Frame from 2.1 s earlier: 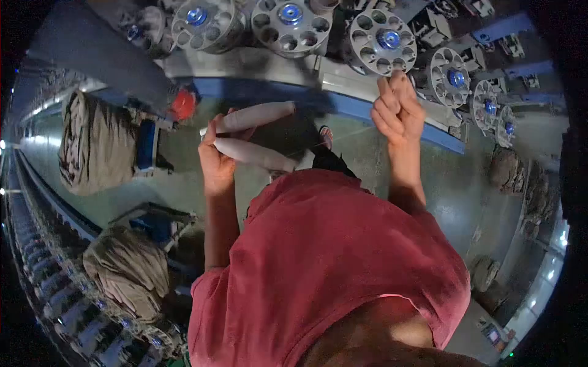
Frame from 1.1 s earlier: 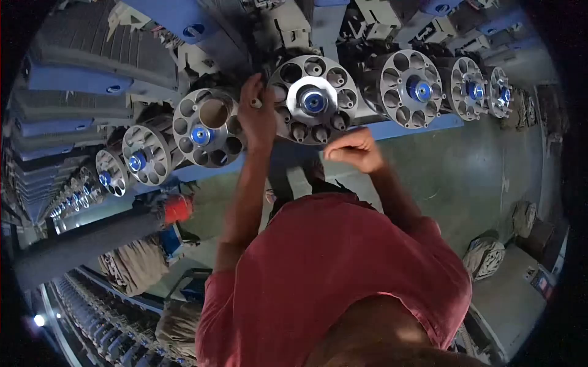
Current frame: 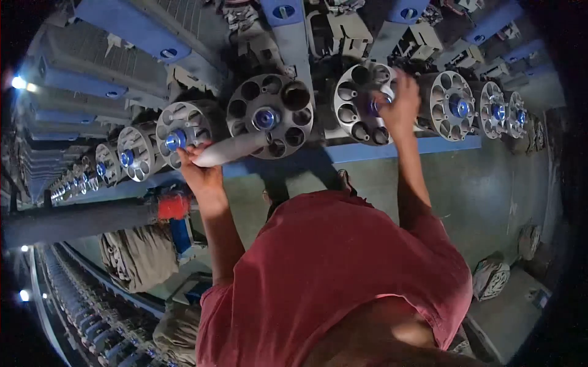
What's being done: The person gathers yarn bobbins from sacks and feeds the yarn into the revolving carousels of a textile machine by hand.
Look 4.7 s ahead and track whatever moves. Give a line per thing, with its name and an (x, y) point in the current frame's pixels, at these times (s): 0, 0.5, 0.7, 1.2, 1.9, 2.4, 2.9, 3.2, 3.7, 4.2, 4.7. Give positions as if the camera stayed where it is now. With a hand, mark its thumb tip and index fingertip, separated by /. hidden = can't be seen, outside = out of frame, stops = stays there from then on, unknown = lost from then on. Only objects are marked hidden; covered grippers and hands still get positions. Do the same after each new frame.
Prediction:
bunch of white yarn bobbins: (230, 150) (194, 194) (182, 204) (237, 114) hidden hidden hidden hidden hidden hidden hidden
brown cardboard cone: (296, 95) (256, 75) (227, 96) (232, 95) (239, 93) stops
bunch of white yarn bobbins: hidden hidden hidden hidden hidden hidden hidden hidden (103, 259) (98, 276) (84, 270)
left hand: (174, 149)/(186, 147) (153, 147)/(159, 161) (149, 146)/(155, 169) (233, 80)/(241, 95) (190, 165)/(194, 161) (90, 291)/(81, 284) (88, 311)/(87, 314) (61, 295)/(60, 298) (100, 261)/(100, 262) (94, 278)/(94, 275) (82, 267)/(80, 267)
right hand: (377, 92)/(395, 68) (250, 83)/(267, 52) (218, 115)/(232, 78) (282, 172)/(281, 183) (263, 114)/(262, 99) (148, 196)/(139, 187) (106, 242)/(102, 242) (101, 252)/(100, 250) (99, 241)/(98, 235) (94, 243)/(93, 242) (77, 260)/(77, 259)

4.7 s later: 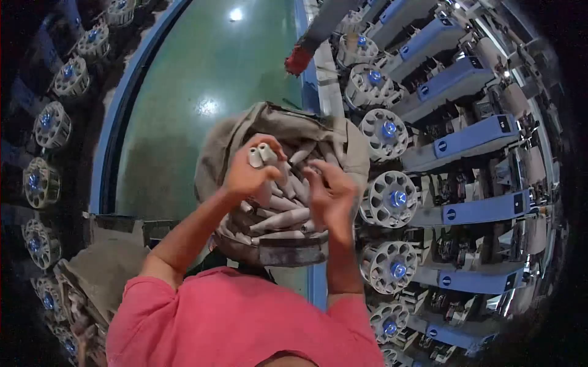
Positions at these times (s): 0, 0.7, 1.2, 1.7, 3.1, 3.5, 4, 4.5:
bunch of white yarn bobbins: (267, 174) (262, 194) (247, 198) (280, 203) outside outside outside outside
left hand: (278, 164)/(280, 150) (259, 163)/(259, 161) (221, 184)/(223, 175) (265, 204)/(263, 194) outside outside outside outside
right hand: (311, 171)/(313, 164) (282, 202)/(278, 177) (373, 161)/(371, 155) (278, 162)/(284, 151) outside outside outside outside

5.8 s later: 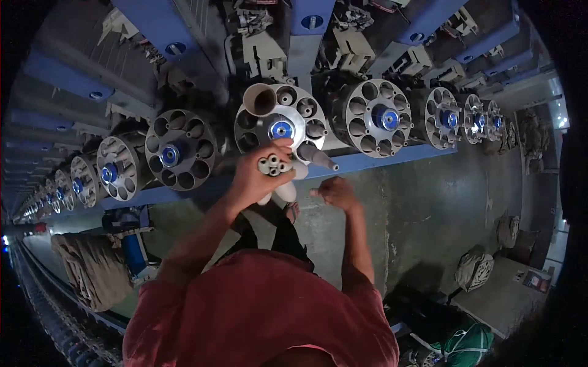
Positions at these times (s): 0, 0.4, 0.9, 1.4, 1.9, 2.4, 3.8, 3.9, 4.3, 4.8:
bunch of white yarn bobbins: (280, 177) (231, 204) (238, 190) (241, 200) (236, 204) (240, 194) (230, 176) (215, 180) (180, 175) (199, 172)
left hand: (288, 173)/(283, 162) (202, 180)/(207, 168) (215, 173)/(213, 165) (222, 189)/(221, 180) (218, 188)/(217, 178) (237, 183)/(230, 175) (247, 158)/(235, 159) (206, 149)/(209, 155) (143, 142)/(166, 140) (164, 155)/(177, 150)
right hand: (324, 184)/(324, 191) (261, 207)/(259, 195) (360, 205)/(358, 204) (288, 160)/(283, 176) (257, 188)/(261, 172) (264, 198)/(266, 194) (266, 189)/(275, 193) (273, 188)/(273, 208) (224, 187)/(227, 192) (279, 154)/(271, 164)

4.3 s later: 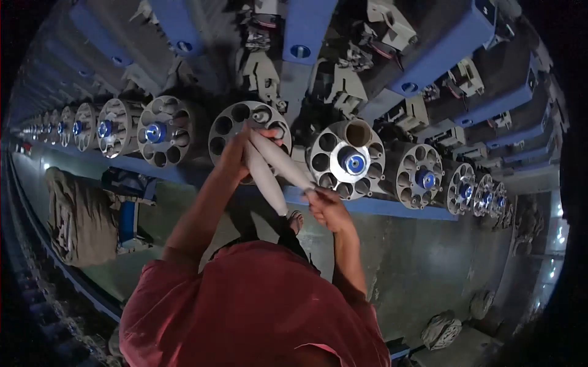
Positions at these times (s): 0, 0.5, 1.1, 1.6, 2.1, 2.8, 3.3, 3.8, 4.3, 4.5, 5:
bunch of white yarn bobbins: (273, 170) (281, 173) (287, 170) (280, 169) (287, 149) hidden hidden hidden hidden hidden hidden
left hand: (246, 121)/(269, 131) (252, 143)/(264, 144) (273, 151)/(276, 145) (272, 133)/(284, 132) (254, 116)/(266, 130) (211, 199)/(216, 206) (105, 262)/(113, 262) (61, 270)/(65, 269) (61, 227)/(60, 227) (55, 231)/(55, 230) (44, 237)/(44, 236)
right hand: (309, 195)/(309, 200) (366, 183)/(355, 189) (388, 191)/(384, 198) (282, 189)/(283, 179) (359, 194)/(357, 194) (260, 166)/(267, 162) (133, 213)/(135, 206) (61, 218)/(62, 214) (56, 238)/(56, 237) (62, 249)/(61, 247) (64, 252)/(62, 250)

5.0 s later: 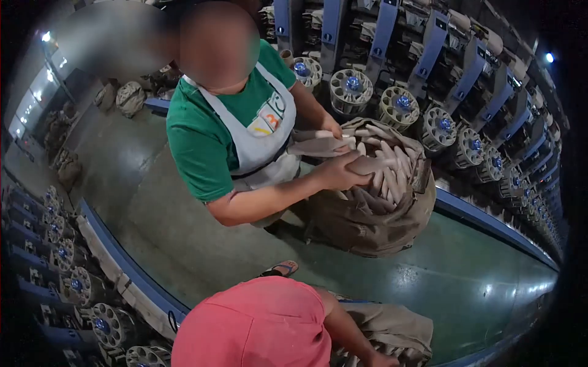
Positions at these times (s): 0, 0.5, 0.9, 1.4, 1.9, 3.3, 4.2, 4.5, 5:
bunch of white yarn bobbins: hidden (367, 342) (377, 324) outside (376, 356) outside (313, 349) outside (141, 340)
left hand: outside/(394, 366) (387, 336)/(393, 328) (401, 305)/(398, 310) (390, 364)/(391, 360) (401, 344)/(401, 341) outside/(362, 361) (328, 338)/(341, 337) outside (150, 356)/(152, 364)
right hand: (395, 319)/(401, 318) (390, 328)/(398, 327) outside (395, 356)/(400, 358) outside outside outside outside (108, 322)/(109, 317)

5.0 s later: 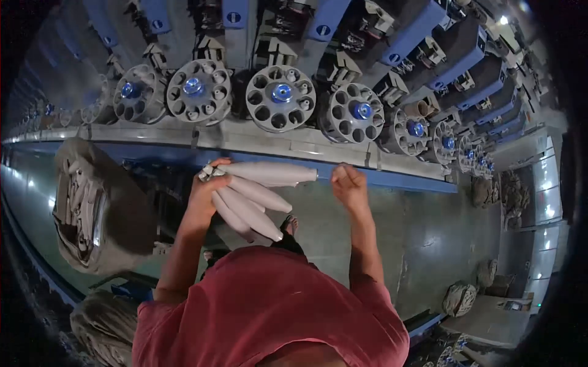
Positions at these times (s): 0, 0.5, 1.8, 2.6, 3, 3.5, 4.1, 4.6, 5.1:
bunch of white yarn bobbins: (255, 196) (348, 155) (340, 146) (367, 148) (359, 157) (354, 139) (354, 140) (337, 152) (321, 146)
left hand: (227, 180)/(228, 161) (339, 139)/(334, 131) (323, 126)/(322, 123) (365, 149)/(362, 141) (342, 162)/(337, 156) (351, 140)/(343, 135) (346, 138)/(338, 134) (319, 142)/(317, 133) (290, 131)/(285, 125)
right hand: (330, 177)/(331, 187) (382, 175)/(377, 184) (375, 143)/(375, 153) (382, 159)/(385, 163) (374, 149)/(370, 145) (354, 127)/(355, 130) (372, 112)/(371, 111) (405, 106)/(397, 113) (371, 108)/(369, 114)

